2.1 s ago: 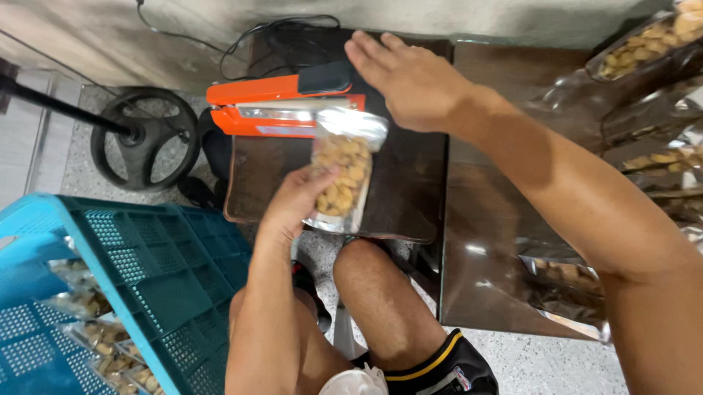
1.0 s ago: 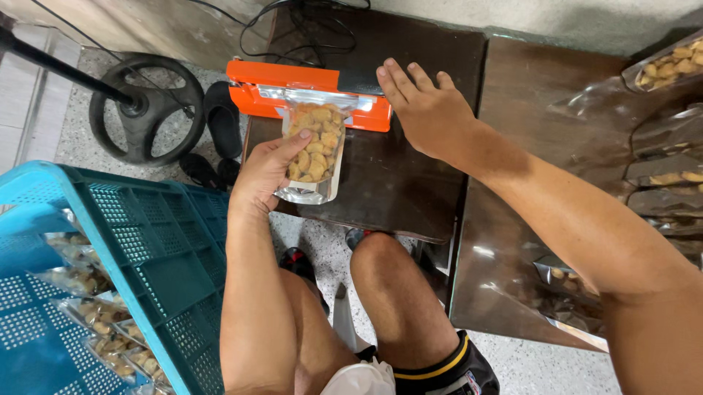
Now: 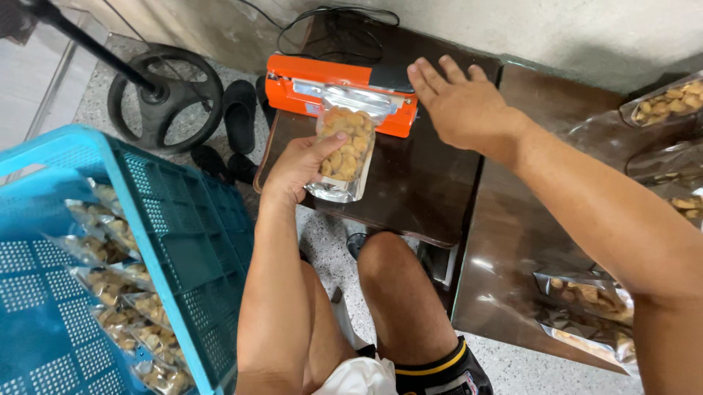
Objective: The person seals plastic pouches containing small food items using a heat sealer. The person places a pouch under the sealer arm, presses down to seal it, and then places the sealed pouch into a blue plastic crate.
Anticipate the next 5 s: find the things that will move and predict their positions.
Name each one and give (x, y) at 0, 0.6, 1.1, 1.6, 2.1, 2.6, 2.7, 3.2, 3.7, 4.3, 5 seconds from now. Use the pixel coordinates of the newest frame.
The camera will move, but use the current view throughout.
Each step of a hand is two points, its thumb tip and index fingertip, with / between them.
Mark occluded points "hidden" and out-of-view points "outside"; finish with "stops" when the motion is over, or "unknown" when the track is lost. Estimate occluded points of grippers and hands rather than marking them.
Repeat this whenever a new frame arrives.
orange heat sealer with hinged arm: (342, 91) (321, 89) stops
clear foil snack pouch: (345, 146) (367, 148) (236, 115) (51, 377) (200, 342) (169, 353) (147, 363) (134, 369) stops
clear foil snack pouch: (668, 102) (668, 102) (668, 102) (668, 102) (668, 102) (668, 102) (668, 102) (668, 102) (668, 102) outside (665, 119)
left hand: (341, 136)/(346, 148) (343, 201)/(352, 162) (232, 111)/(247, 109) (258, 123)/(265, 111) (257, 100)/(279, 96) (251, 120)/(265, 116) (248, 126)/(259, 122) (306, 158)/(330, 126) (490, 162)/(489, 162) (501, 154)/(511, 164) (602, 112)/(592, 96)
right hand: (445, 111)/(414, 67) (392, 117)/(390, 97) (200, 69)/(191, 67) outside (156, 367)/(173, 358) (142, 377)/(135, 380) (133, 371)/(120, 377) (281, 181)/(241, 157) (583, 190)/(578, 151) outside outside

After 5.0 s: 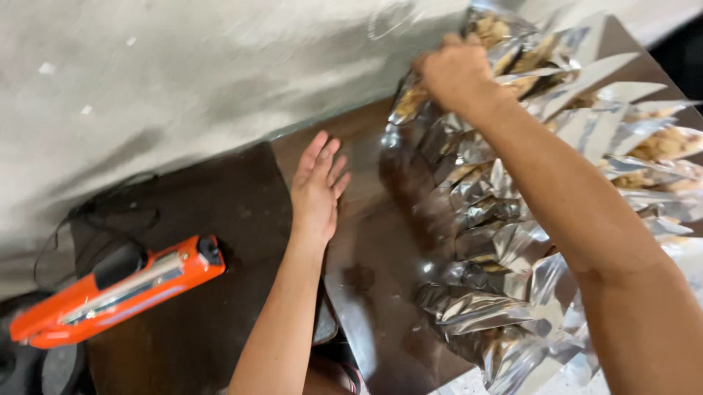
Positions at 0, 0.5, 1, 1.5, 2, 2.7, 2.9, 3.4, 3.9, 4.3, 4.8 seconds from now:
orange heat sealer with hinged arm: (119, 291) (119, 291) (130, 260) (133, 264) (136, 262) (139, 263) (138, 262) (128, 265) (107, 270) stops
clear foil snack pouch: (415, 97) (258, 299) (126, 350) (99, 349) (95, 347) (95, 349) (95, 350) (92, 381) outside outside outside
left hand: (327, 153)/(325, 137) (291, 301)/(279, 255) (137, 342)/(161, 319) (112, 329)/(138, 308) (111, 327)/(133, 309) (111, 327)/(132, 312) (113, 327)/(133, 313) (120, 358)/(142, 335) outside/(74, 393) (46, 338)/(63, 321) outside/(21, 322)
right hand: (430, 75)/(426, 70) (256, 238)/(230, 215) (183, 233)/(127, 218) (195, 239)/(141, 223) (205, 242)/(156, 224) (209, 242)/(156, 224) (210, 241)/(155, 224) (193, 237)/(126, 221) (62, 342)/(84, 314) outside outside

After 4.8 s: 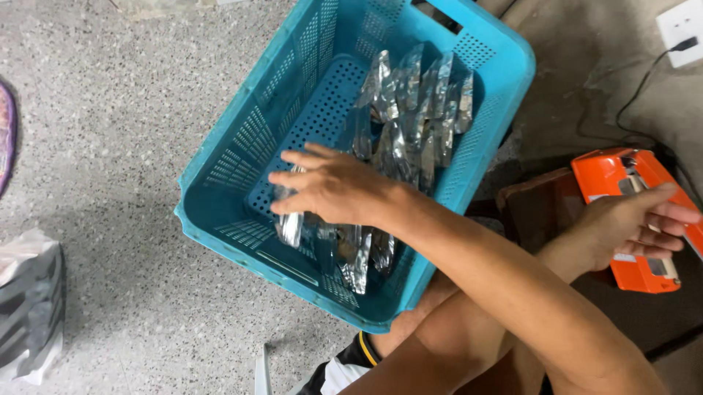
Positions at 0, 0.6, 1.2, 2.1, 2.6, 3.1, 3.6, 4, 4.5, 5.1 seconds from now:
orange heat sealer with hinged arm: (650, 214) (650, 214) (650, 214) (650, 214) (650, 214) (625, 246) (616, 240) (610, 237) (612, 237) (637, 248)
clear foil snack pouch: (291, 208) (309, 221) (275, 240) stops
left hand: (670, 187)/(689, 223) (681, 191)/(699, 217) (674, 276)/(661, 277) outside outside/(650, 383) (642, 275)/(610, 273) (644, 279)/(614, 277) (648, 279)/(615, 276) (651, 280)/(618, 277) (642, 296)/(609, 285)
right hand: (295, 194)/(273, 211) (324, 258)/(311, 259) (511, 296)/(503, 256) outside outside outside (700, 360)/outside (682, 357)/outside (681, 357)/outside outside

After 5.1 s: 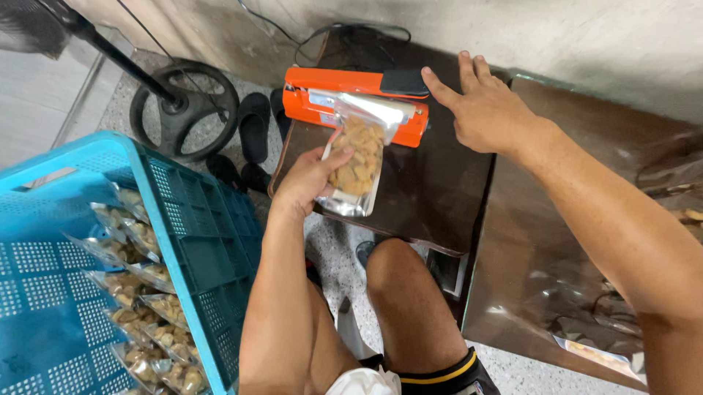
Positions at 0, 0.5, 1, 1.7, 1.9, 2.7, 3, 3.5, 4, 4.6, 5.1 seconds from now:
clear foil snack pouch: (358, 155) (366, 154) (55, 153) (61, 259) (71, 244) (59, 240) stops
clear foil snack pouch: hidden hidden hidden hidden hidden hidden hidden (677, 290) (525, 194) (369, 155) (360, 156)
left hand: (349, 149)/(352, 153) (338, 193)/(345, 153) (244, 128)/(258, 130) (244, 105)/(260, 111) (231, 110)/(246, 108) (314, 150)/(325, 128) (470, 159)/(489, 171) (520, 197)/(523, 197) (485, 241)/(492, 187) (352, 154)/(363, 160) (344, 146)/(355, 158)
right hand: (462, 116)/(425, 72) (395, 116)/(390, 86) (33, 93)/(34, 96) (63, 257)/(72, 264) (76, 246)/(85, 243) (251, 164)/(195, 149) (559, 223)/(531, 185) outside (567, 162)/(546, 154) (456, 114)/(430, 66) (452, 125)/(429, 84)

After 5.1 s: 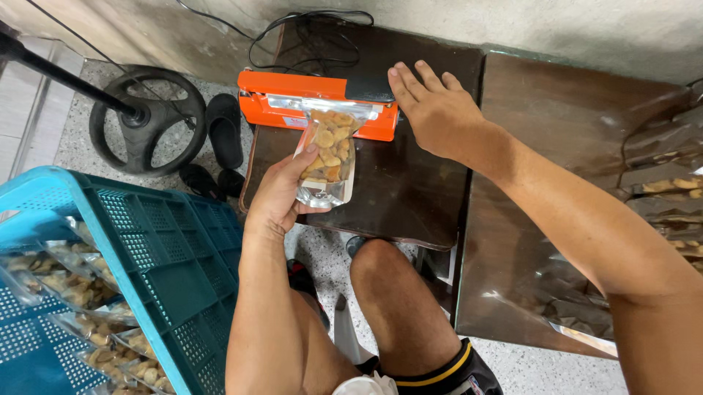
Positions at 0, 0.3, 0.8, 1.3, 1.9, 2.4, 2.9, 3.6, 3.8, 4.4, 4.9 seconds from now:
clear foil snack pouch: (331, 154) (329, 152) (326, 152) (329, 157) (336, 161) (80, 159) outside (55, 329) (58, 317) hidden hidden
left hand: (312, 147)/(326, 156) (310, 147)/(325, 154) (308, 147)/(323, 153) (312, 154)/(325, 159) (308, 208)/(312, 165) (205, 143)/(221, 136) (119, 179)/(129, 171) (142, 173)/(150, 163) (134, 173)/(144, 161) (247, 158)/(268, 158) (523, 216)/(524, 217)
right hand: (423, 111)/(395, 71) (419, 115)/(396, 73) (419, 116)/(393, 73) (426, 120)/(392, 75) (379, 105)/(371, 42) (5, 60)/(9, 82) outside (57, 326)/(56, 328) (68, 320)/(65, 317) (224, 261)/(177, 237) outside/(634, 313)

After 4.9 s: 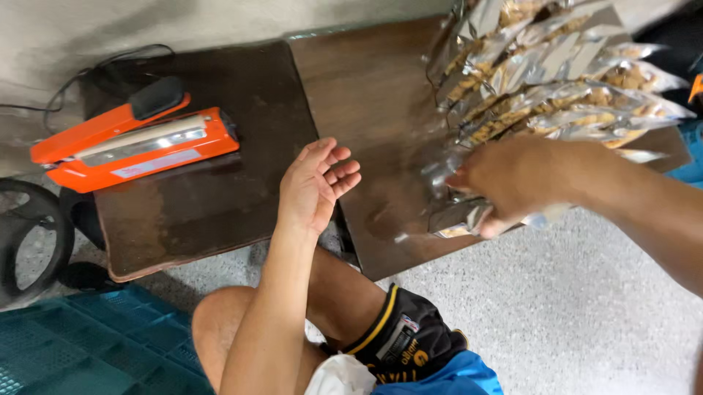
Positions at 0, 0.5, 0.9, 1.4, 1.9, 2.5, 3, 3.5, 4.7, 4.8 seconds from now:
orange heat sealer with hinged arm: (134, 140) (134, 140) (134, 140) (144, 136) (145, 143) (147, 142) (148, 143) (148, 142) (65, 163) (65, 163)
clear foil snack pouch: (456, 176) (423, 202) (313, 166) (174, 183) (159, 186) (158, 186) (158, 187) (156, 187) outside outside
left hand: (324, 144)/(330, 145) (380, 186)/(378, 159) (321, 194)/(317, 163) (157, 183)/(177, 165) (134, 180)/(158, 170) (129, 181)/(153, 166) (127, 183)/(151, 168) (130, 184)/(156, 171) (46, 204)/(75, 182) (63, 196)/(95, 184)
right hand: (483, 229)/(443, 179) (446, 197)/(424, 187) (328, 107)/(289, 80) (221, 103)/(165, 70) (228, 110)/(181, 85) (236, 109)/(192, 93) (236, 107)/(195, 96) (240, 112)/(191, 97) outside outside

